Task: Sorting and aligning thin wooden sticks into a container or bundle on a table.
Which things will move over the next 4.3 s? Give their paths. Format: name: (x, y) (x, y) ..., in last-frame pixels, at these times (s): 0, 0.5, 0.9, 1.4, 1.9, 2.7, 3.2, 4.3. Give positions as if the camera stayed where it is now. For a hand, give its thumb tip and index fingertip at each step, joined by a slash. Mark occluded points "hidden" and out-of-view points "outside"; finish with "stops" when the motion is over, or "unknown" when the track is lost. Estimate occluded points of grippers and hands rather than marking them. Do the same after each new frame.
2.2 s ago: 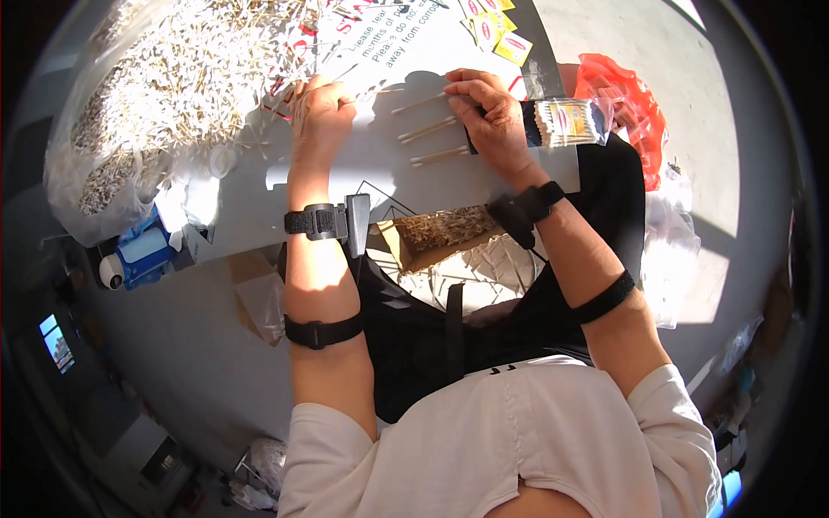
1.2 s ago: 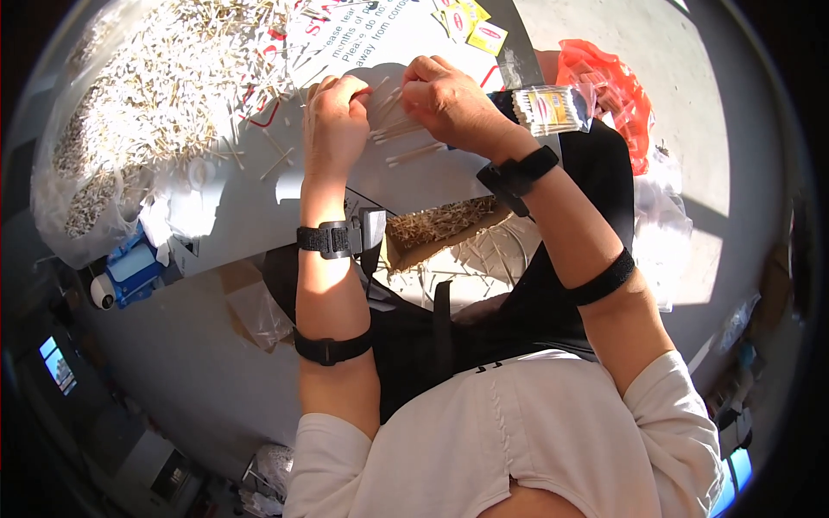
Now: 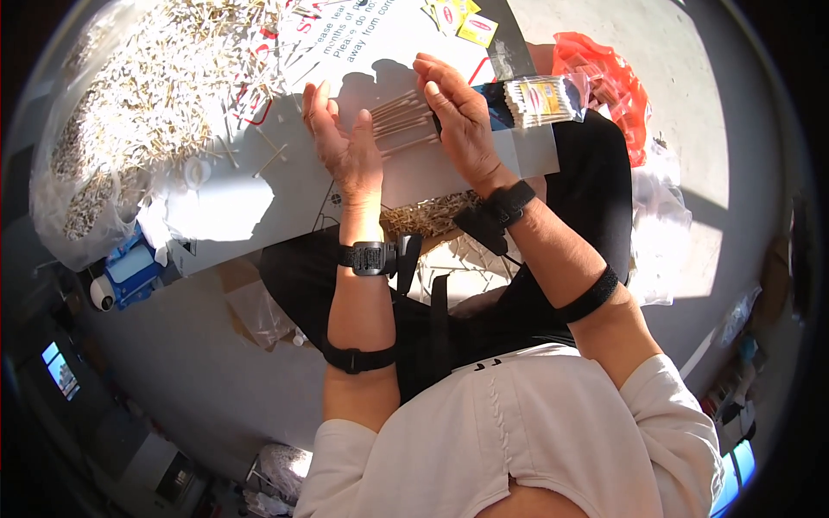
row of wooden cotton swabs: (402, 123) (406, 126) (411, 128) (411, 128) (411, 128) (411, 128) (411, 128) (420, 123)
single wooden cotton swab: (271, 161) (271, 161) (269, 161) (266, 145) (377, 99) (399, 99) (402, 97) hidden
left hand: (364, 108)/(328, 78) (349, 95)/(341, 77) (261, 176)/(250, 168) (276, 141)/(272, 150) (346, 89)/(345, 96) (369, 106)/(366, 100) (378, 109)/(375, 105) (396, 107)/(394, 106)
right hand: (429, 84)/(416, 64) (437, 88)/(423, 67) (454, 82)/(439, 68) (451, 81)/(438, 71) (452, 79)/(438, 71) (449, 81)/(438, 72) (426, 85)/(424, 83) (463, 79)/(455, 70)

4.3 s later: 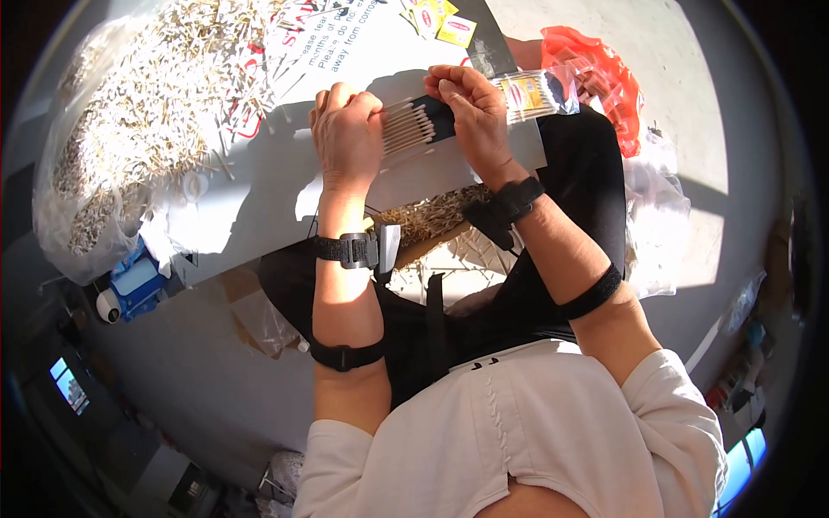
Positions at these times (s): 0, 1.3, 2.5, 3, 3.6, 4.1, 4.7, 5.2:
left hand: (380, 114)/(377, 113) (313, 92)/(311, 87) (311, 90)/(320, 77) (367, 123)/(369, 108) (340, 111)/(330, 91) (333, 69)/(336, 63) (370, 104)/(365, 89) (379, 102)/(377, 99)
right hand: (443, 81)/(434, 73) (442, 83)/(431, 75) (439, 81)/(428, 75) (439, 89)/(424, 71) (434, 88)/(422, 66) (449, 88)/(432, 67) (426, 85)/(415, 63) (430, 84)/(418, 64)

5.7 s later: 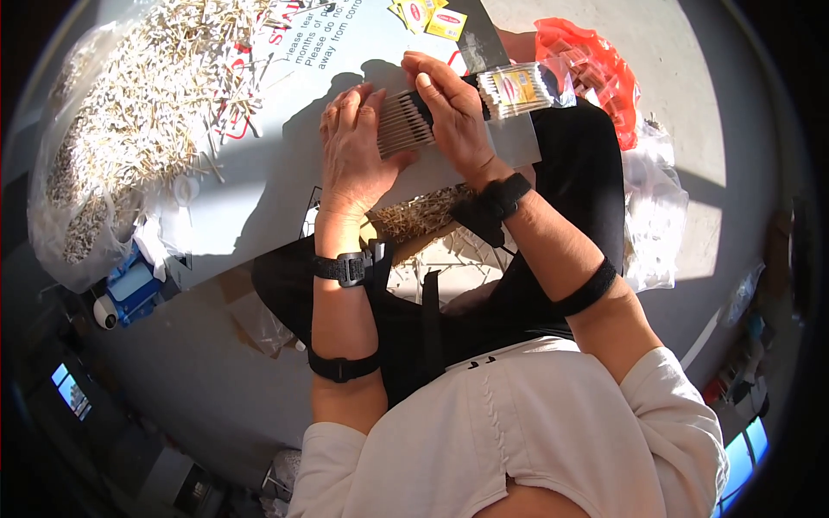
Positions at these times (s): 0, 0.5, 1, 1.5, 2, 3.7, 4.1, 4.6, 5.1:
single wooden cotton swab: hidden hidden hidden hidden hidden hidden (395, 92) (367, 55) (353, 56)
left hand: (402, 148)/(381, 90) (357, 95)/(328, 73) (404, 143)/(353, 88) (428, 156)/(384, 96) unknown
right hand: (421, 78)/(406, 59) (408, 79)/(396, 58) (439, 86)/(426, 70) (427, 127)/(426, 123) (426, 123)/(422, 118) (420, 107)/(414, 99) (409, 89)/(405, 84) (387, 70)/(390, 65) (436, 139)/(401, 84)

